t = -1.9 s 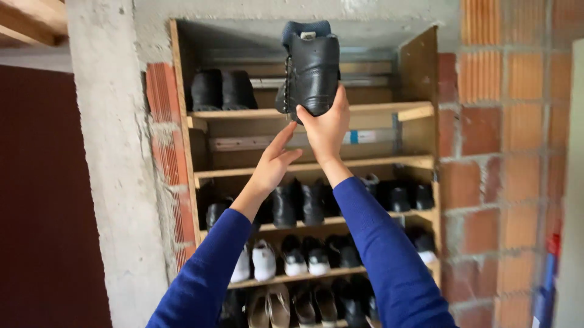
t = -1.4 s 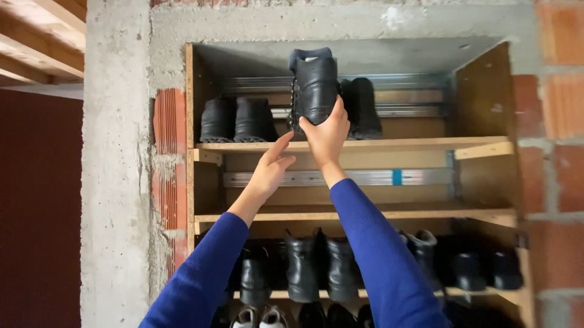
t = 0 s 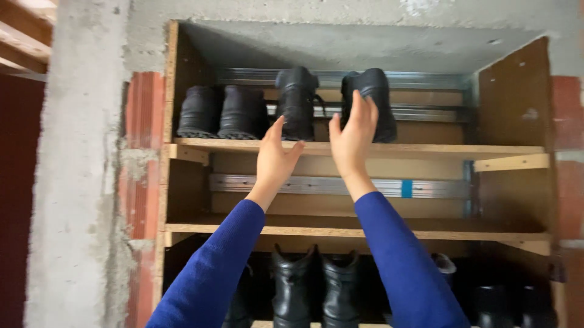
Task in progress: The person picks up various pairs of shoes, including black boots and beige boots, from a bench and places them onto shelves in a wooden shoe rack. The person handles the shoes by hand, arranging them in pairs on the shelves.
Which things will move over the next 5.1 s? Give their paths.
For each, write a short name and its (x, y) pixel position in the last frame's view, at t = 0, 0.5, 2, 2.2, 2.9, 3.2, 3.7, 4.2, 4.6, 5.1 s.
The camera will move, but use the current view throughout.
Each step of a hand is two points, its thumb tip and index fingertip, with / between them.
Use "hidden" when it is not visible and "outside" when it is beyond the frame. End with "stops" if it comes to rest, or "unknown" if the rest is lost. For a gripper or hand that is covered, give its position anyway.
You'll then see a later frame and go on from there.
black lace-up work boot: (372, 102) (371, 102) (342, 98) (343, 99) (344, 103) (344, 103) (344, 103) hidden hidden hidden
left hand: (301, 144)/(282, 117) (308, 135)/(277, 121) (302, 160)/(278, 122) (302, 160)/(277, 123) (319, 163)/(302, 141) (334, 191)/(322, 168) (376, 307)/(364, 270) outside outside unknown
right hand: (338, 115)/(356, 91) (357, 125)/(402, 111) (326, 122)/(363, 114) (324, 122)/(364, 112) (355, 152)/(369, 138) (361, 185)/(365, 175) (416, 290)/(413, 275) outside outside unknown

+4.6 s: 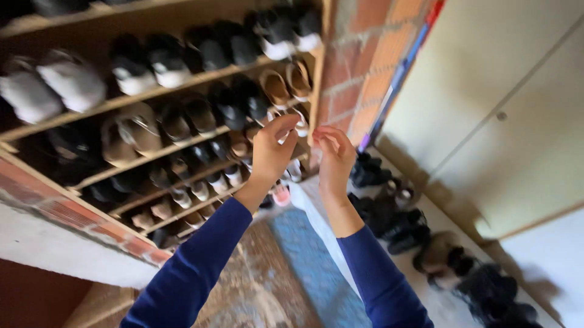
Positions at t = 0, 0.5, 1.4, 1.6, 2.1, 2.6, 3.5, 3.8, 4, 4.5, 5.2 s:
tall black zip boot: (372, 211) (372, 211) (372, 211) (372, 211) (372, 211) (377, 214) (389, 215) (399, 216) (407, 216) (428, 223) (437, 208)
left hand: (294, 133)/(298, 117) (380, 203)/(382, 190) (367, 228)/(366, 221) (359, 227)/(359, 223) (352, 240)/(349, 231) (359, 234)/(357, 231) (385, 221)/(380, 217) (399, 214)/(392, 211) (408, 212)/(401, 207) (433, 217)/(434, 205) (426, 244)/(413, 217)
right hand: (320, 139)/(318, 131) (403, 203)/(403, 199) (399, 232)/(398, 229) (389, 232)/(388, 227) (378, 234)/(378, 229) (379, 241)/(380, 236) (374, 246)/(391, 239) (376, 251)/(401, 241) (379, 245)/(407, 238) (399, 253)/(425, 245) (420, 248)/(443, 232)

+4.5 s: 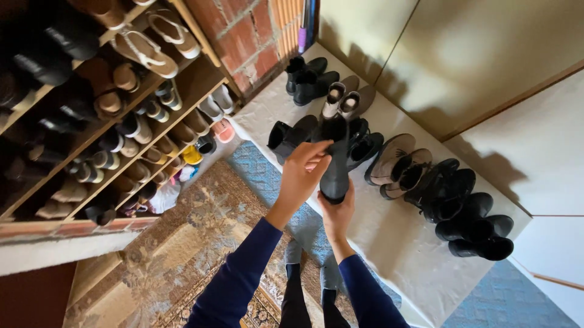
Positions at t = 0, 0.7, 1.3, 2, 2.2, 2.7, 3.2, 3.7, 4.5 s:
tall black zip boot: (335, 159) (323, 148) (188, 86) hidden hidden hidden hidden hidden hidden
left hand: (330, 158)/(330, 142) (312, 201)/(296, 169) (234, 217)/(162, 162) unknown
right hand: (316, 193)/(346, 176) (305, 207)/(336, 179) (212, 209)/(256, 147) unknown

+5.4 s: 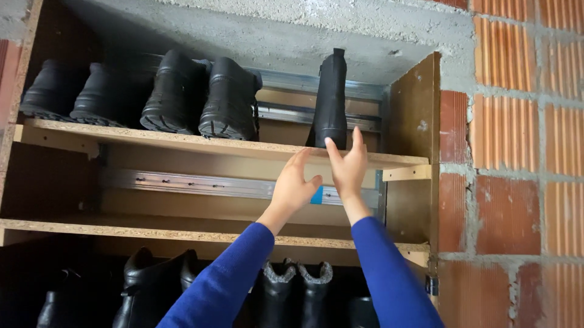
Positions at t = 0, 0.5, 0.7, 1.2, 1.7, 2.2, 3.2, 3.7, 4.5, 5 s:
left hand: (321, 178)/(310, 149) (325, 192)/(319, 164) (328, 215)/(324, 183) (322, 326)/(319, 284) outside outside unknown
right hand: (329, 138)/(359, 128) (356, 184)/(356, 169) (361, 206)/(359, 194) (359, 310)/(353, 290) outside outside unknown

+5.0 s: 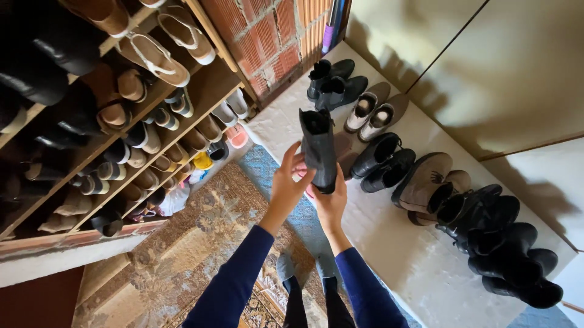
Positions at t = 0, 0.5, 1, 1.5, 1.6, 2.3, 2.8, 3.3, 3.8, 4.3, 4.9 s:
tall black zip boot: (319, 150) (282, 143) (179, 119) hidden hidden hidden hidden hidden hidden hidden hidden
left hand: (315, 170)/(300, 142) (292, 189)/(266, 160) (224, 196)/(177, 158) unknown
right hand: (305, 184)/(334, 162) (277, 190)/(309, 156) (214, 191)/(255, 124) unknown

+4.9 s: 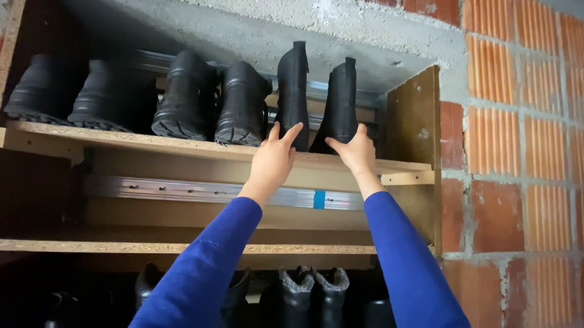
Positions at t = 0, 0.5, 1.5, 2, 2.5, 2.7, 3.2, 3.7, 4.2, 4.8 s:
tall black zip boot: (339, 106) (325, 98) (324, 102) (330, 111) (330, 111) (330, 111) hidden hidden hidden hidden
left hand: (292, 151)/(300, 125) (295, 147)/(301, 126) (301, 155)/(302, 127) (304, 163)/(299, 141) (343, 226)/(338, 201) (378, 278)/(372, 251) outside outside unknown
right hand: (326, 140)/(354, 131) (314, 133)/(342, 125) (332, 136)/(347, 133) (354, 157)/(351, 144) (396, 217)/(390, 205) (433, 277)/(425, 261) outside outside unknown

